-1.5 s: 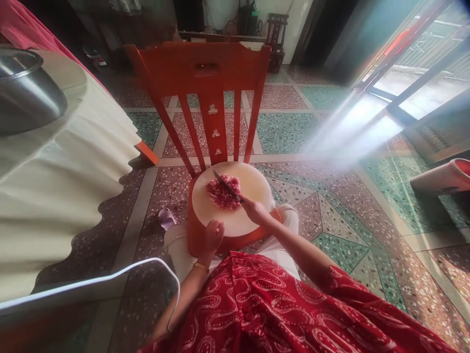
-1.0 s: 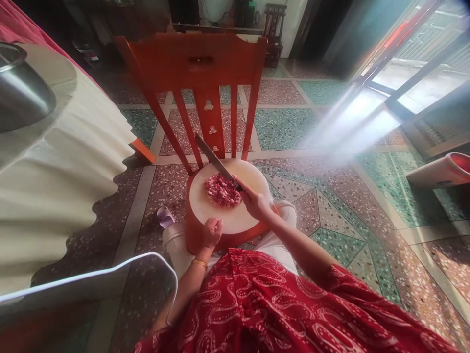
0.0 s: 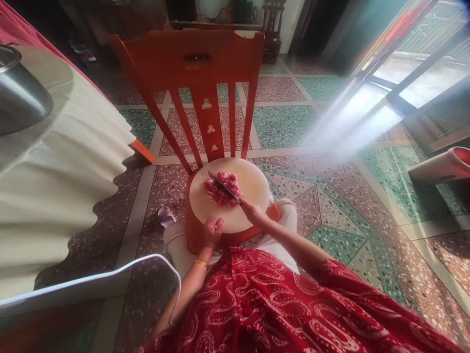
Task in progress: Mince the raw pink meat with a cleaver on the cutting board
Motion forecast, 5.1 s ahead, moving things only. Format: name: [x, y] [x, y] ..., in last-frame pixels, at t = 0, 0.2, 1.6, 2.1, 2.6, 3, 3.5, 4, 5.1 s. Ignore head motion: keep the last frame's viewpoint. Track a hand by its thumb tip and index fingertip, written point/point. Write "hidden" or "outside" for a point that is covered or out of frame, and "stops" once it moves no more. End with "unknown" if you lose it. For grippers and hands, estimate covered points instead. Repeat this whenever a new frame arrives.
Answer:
steel cleaver with dark handle: [225, 188] [243, 201] [230, 150] [226, 168] [221, 188] [221, 189] [222, 172] [225, 161] [231, 166]
right hand: [241, 204]/[236, 194] [253, 215]/[252, 208] [249, 190]/[247, 172] [243, 196]/[239, 183] [238, 205]/[233, 194] [238, 204]/[233, 194] [242, 198]/[237, 187] [243, 196]/[239, 183] [248, 192]/[244, 181]

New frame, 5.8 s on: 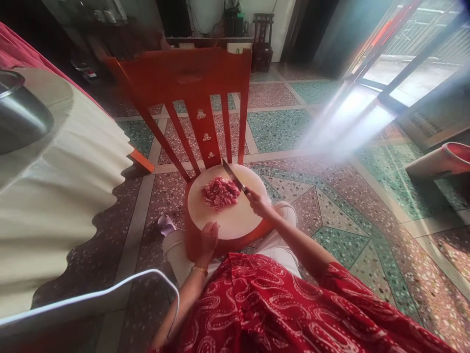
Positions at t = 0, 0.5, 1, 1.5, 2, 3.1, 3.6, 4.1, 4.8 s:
steel cleaver with dark handle: [232, 168] [237, 164] [239, 179] [241, 190] [234, 171] [228, 179] [220, 160] [219, 194] [204, 185]

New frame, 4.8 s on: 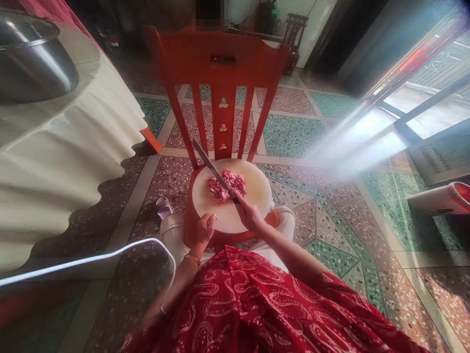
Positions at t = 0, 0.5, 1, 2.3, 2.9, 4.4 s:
steel cleaver with dark handle: [217, 174] [220, 199] [217, 186] [216, 167] [223, 183] [227, 193]
left hand: [213, 216]/[216, 221] [214, 216]/[216, 222] [213, 216]/[216, 221] [214, 217]/[217, 221] [214, 216]/[217, 222] [202, 223]/[207, 229]
right hand: [237, 207]/[233, 193] [236, 216]/[232, 206] [236, 209]/[232, 198] [234, 200]/[230, 186] [237, 199]/[233, 191] [240, 209]/[238, 200]

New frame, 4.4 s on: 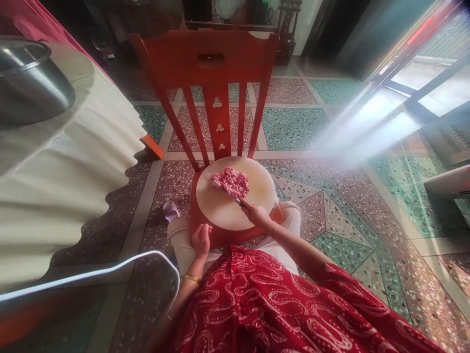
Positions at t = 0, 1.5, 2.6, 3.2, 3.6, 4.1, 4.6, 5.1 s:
steel cleaver with dark handle: [228, 193] [232, 155] [233, 158] [254, 172] [243, 164] [229, 169] [244, 192] [234, 183]
left hand: [205, 225]/[211, 230] [222, 214]/[224, 219] stops
right hand: [242, 208]/[239, 199] [250, 189]/[247, 177] [251, 186]/[248, 174] [269, 182]/[272, 188] [256, 163]/[263, 169] [244, 163]/[249, 163] [267, 201]/[269, 199] [247, 197]/[243, 185]

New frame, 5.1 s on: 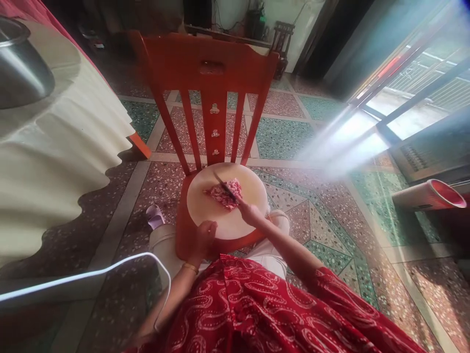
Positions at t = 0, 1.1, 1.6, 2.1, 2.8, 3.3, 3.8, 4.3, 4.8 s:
steel cleaver with dark handle: [228, 190] [222, 193] [218, 188] [208, 178] [228, 182] [238, 156] [238, 184] [243, 184] [245, 167]
right hand: [240, 205]/[236, 192] [236, 209]/[232, 197] [234, 209]/[229, 197] [230, 207]/[224, 193] [244, 201]/[239, 190] [252, 196]/[249, 182] [251, 200]/[248, 186] [253, 197]/[249, 186] [256, 195]/[253, 182]

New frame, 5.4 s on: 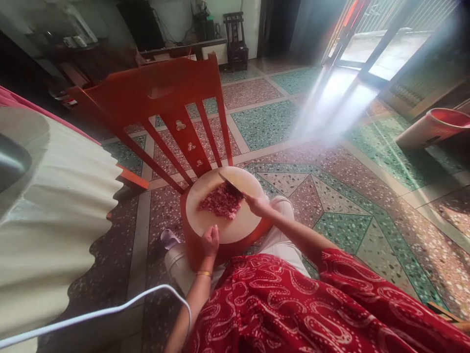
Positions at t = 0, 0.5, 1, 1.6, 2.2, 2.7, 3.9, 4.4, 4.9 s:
steel cleaver with dark handle: [233, 188] [249, 185] [228, 202] [221, 196] [201, 168] [208, 189] [223, 192] [228, 194] [221, 177]
right hand: [246, 197]/[241, 188] [261, 193]/[257, 196] [251, 212]/[243, 205] [236, 206]/[231, 196] [230, 202]/[223, 189] [231, 211]/[224, 199] [239, 205]/[233, 194] [242, 203]/[236, 194] [243, 202]/[238, 191]

